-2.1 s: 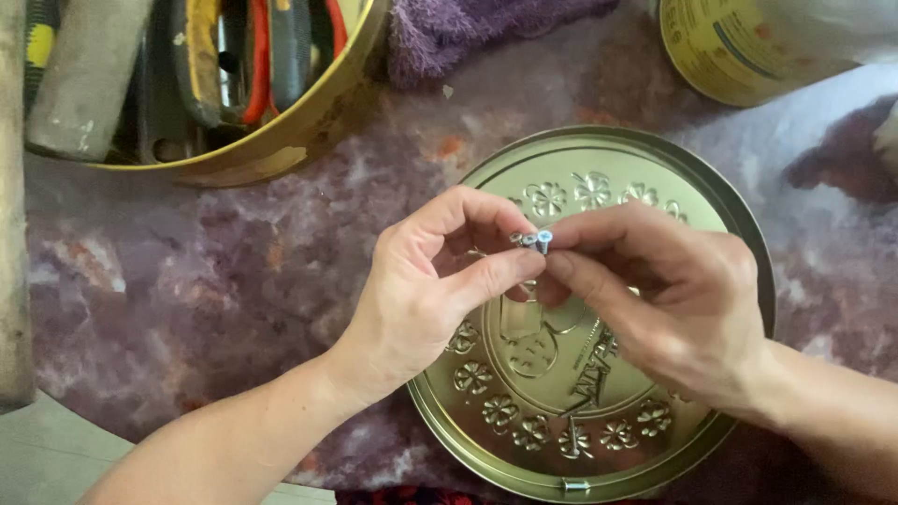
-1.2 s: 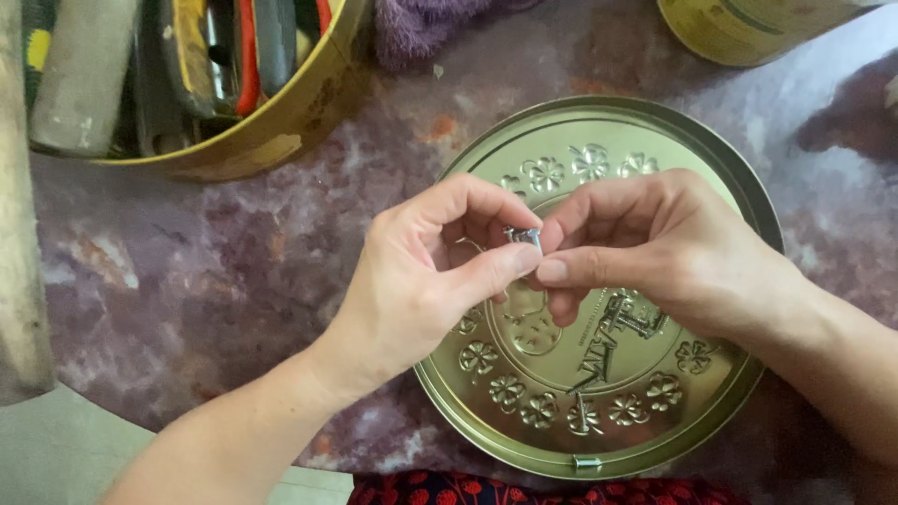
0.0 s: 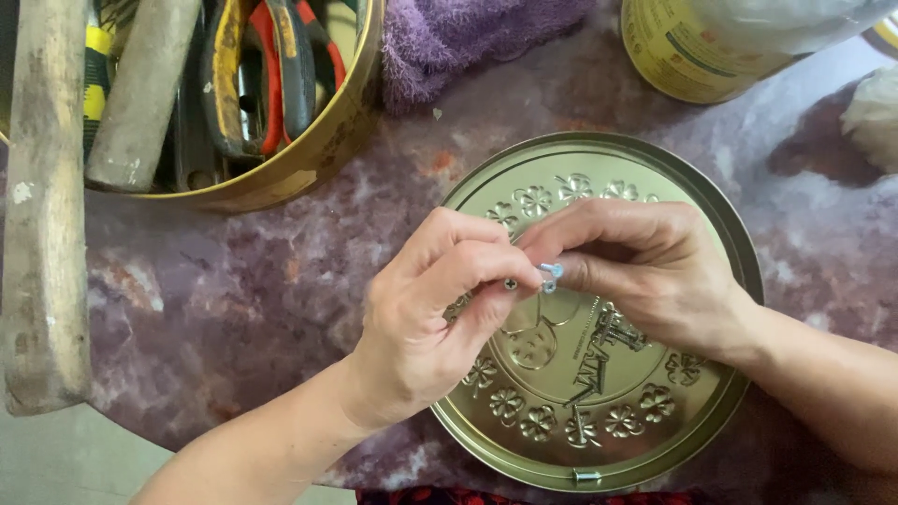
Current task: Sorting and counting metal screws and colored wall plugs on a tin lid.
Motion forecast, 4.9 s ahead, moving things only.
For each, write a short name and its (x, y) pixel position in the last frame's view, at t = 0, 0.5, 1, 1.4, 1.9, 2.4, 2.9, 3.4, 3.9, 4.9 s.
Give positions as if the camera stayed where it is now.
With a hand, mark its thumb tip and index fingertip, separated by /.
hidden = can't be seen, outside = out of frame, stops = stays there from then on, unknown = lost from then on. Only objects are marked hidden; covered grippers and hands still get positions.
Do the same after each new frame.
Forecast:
bunch of long metal screws: (509, 285) (508, 268) (507, 254) (506, 243) (574, 252) (580, 256) (603, 267) (569, 252) (590, 277) (587, 287)
long metal screw: hidden hidden hidden hidden (629, 272) (584, 256) (610, 267) hidden hidden hidden
left hand: (520, 285)/(525, 279) (472, 250)/(470, 219) (501, 238)/(524, 218) (516, 256)/(534, 236) (563, 266)/(577, 245) (570, 280)/(592, 236) (586, 282)/(602, 208) (571, 273)/(588, 259) (590, 291)/(607, 290) (586, 295)/(601, 281)

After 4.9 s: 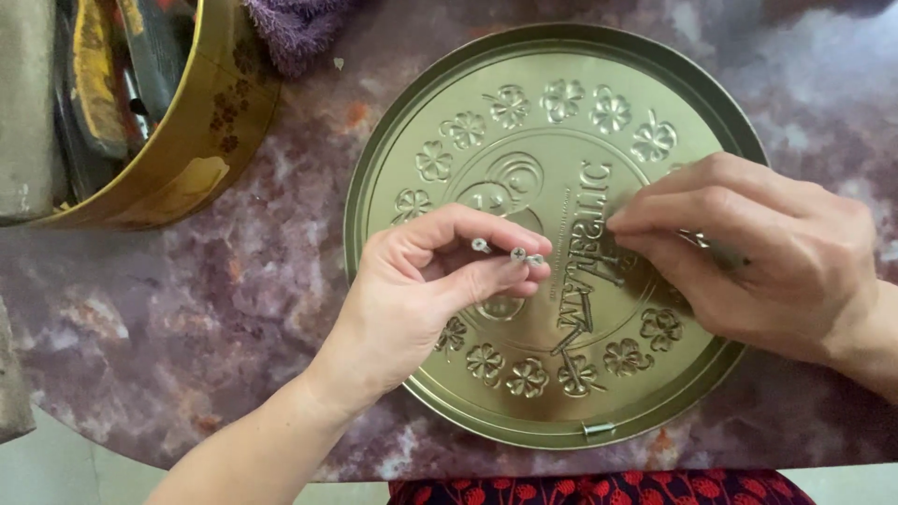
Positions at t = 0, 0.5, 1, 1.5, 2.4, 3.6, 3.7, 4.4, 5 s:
bunch of long metal screws: (511, 254) (453, 212) (451, 245) (477, 269) (352, 186) (495, 279) (480, 274) (426, 205) (498, 288)
long metal screw: hidden (548, 251) (517, 254) (481, 257) hidden hidden hidden hidden hidden
left hand: (511, 263)/(526, 243) (454, 218)/(475, 164) (327, 170)/(484, 185) (338, 173)/(522, 210) (234, 181)/(398, 173) (349, 195)/(540, 213) (330, 190)/(524, 206) (255, 164)/(442, 148) (333, 193)/(548, 220)
right hand: (633, 231)/(632, 211) (589, 257)/(584, 228) (589, 214)/(586, 194) (602, 192)/(595, 171) (678, 370)/(662, 357) (575, 258)/(553, 229) (574, 265)/(546, 245) (651, 308)/(574, 285) (634, 231)/(618, 220)

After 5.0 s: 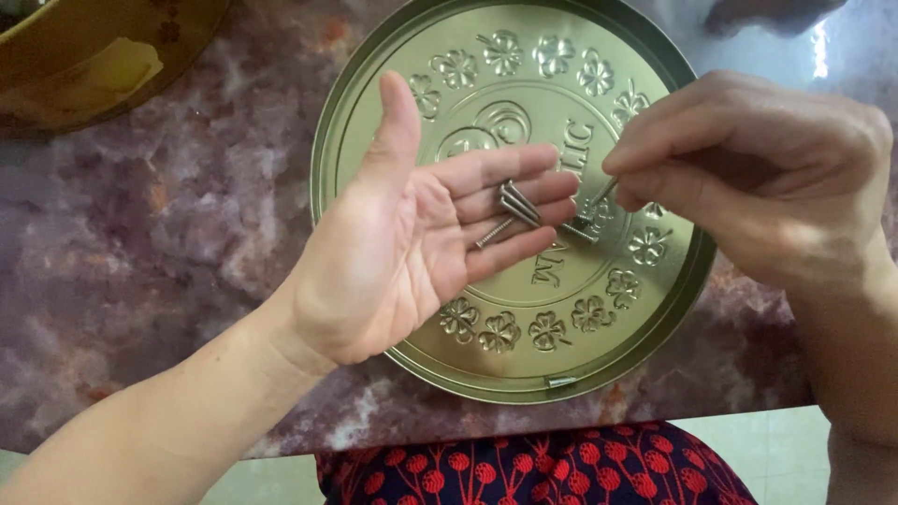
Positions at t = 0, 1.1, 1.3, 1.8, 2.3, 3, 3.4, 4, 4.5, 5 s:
bunch of long metal screws: (514, 209) hidden hidden (492, 146) (526, 187) (504, 162) (503, 166) (480, 163) (497, 167) (465, 163)
silver cross-head screw: hidden hidden hidden (565, 192) (559, 184) hidden hidden (551, 192) stops
right hand: (632, 172)/(625, 156) (509, 374)/(431, 369) (479, 374)/(401, 348) (585, 189)/(573, 173) (592, 161)/(572, 144) (594, 161)/(597, 142) (535, 201)/(541, 166) (565, 198)/(549, 187) (556, 197)/(557, 177) (555, 200)/(546, 182)

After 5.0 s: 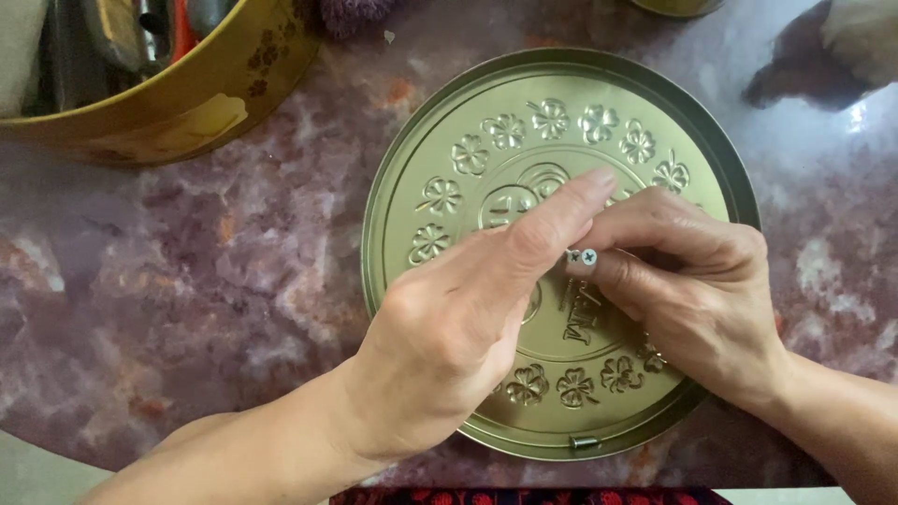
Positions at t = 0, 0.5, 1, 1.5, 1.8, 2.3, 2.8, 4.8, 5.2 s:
bunch of long metal screws: (510, 239) (485, 230) (468, 214) (516, 264) (541, 318) (538, 304) (508, 258) (402, 158) (414, 159)
silver cross-head screw: hidden hidden (593, 315) (602, 316) (611, 330) (597, 321) hidden hidden hidden
left hand: (514, 259)/(577, 190) (508, 247)/(527, 209) (488, 226)/(503, 186) (534, 283)/(562, 250) (583, 338)/(592, 329) (573, 322)/(585, 312) (521, 243)/(546, 231) (426, 154)/(448, 122) unknown
right hand: (590, 269)/(583, 253) (848, 151)/(786, 157) (676, 300)/(664, 273) (623, 333)/(631, 303) (630, 330)/(644, 299) (614, 342)/(593, 308) (856, 146)/(833, 140) unknown

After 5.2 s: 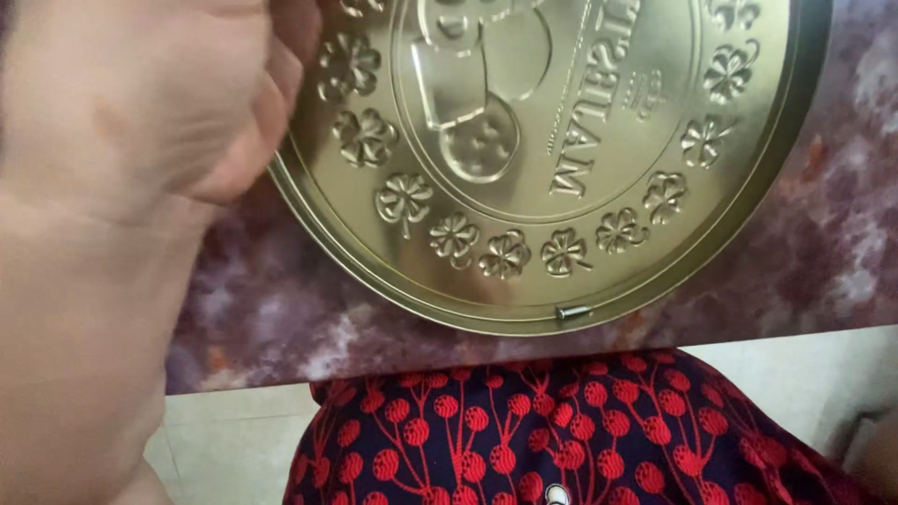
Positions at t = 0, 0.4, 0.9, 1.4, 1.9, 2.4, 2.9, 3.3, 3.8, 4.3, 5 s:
bunch of long metal screws: outside outside outside (518, 74) (526, 81) (522, 67) (513, 44) (517, 31) (485, 3) outside (475, 28)
short thick metal bolt: (574, 311) (593, 257) (622, 173) (656, 75) (737, 78) (826, 40) outside outside hidden hidden hidden

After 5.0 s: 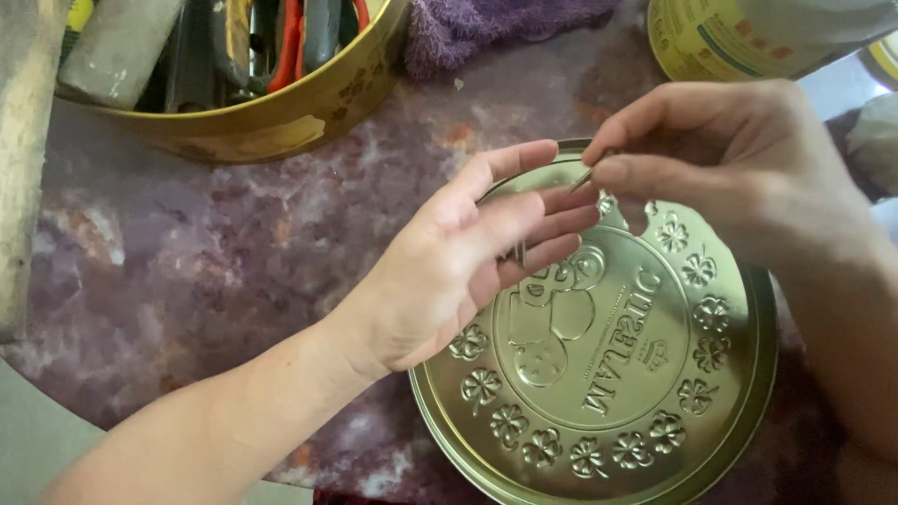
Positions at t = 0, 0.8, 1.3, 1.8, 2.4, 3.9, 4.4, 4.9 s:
bunch of long metal screws: (515, 252) (403, 144) hidden hidden hidden hidden hidden hidden
clear plastic bag of screws: outside outside outside outside outside hidden outside (614, 241)
left hand: (532, 206)/(552, 145) (382, 108)/(436, 108) (415, 105)/(441, 85) (637, 10)/outside outside unknown

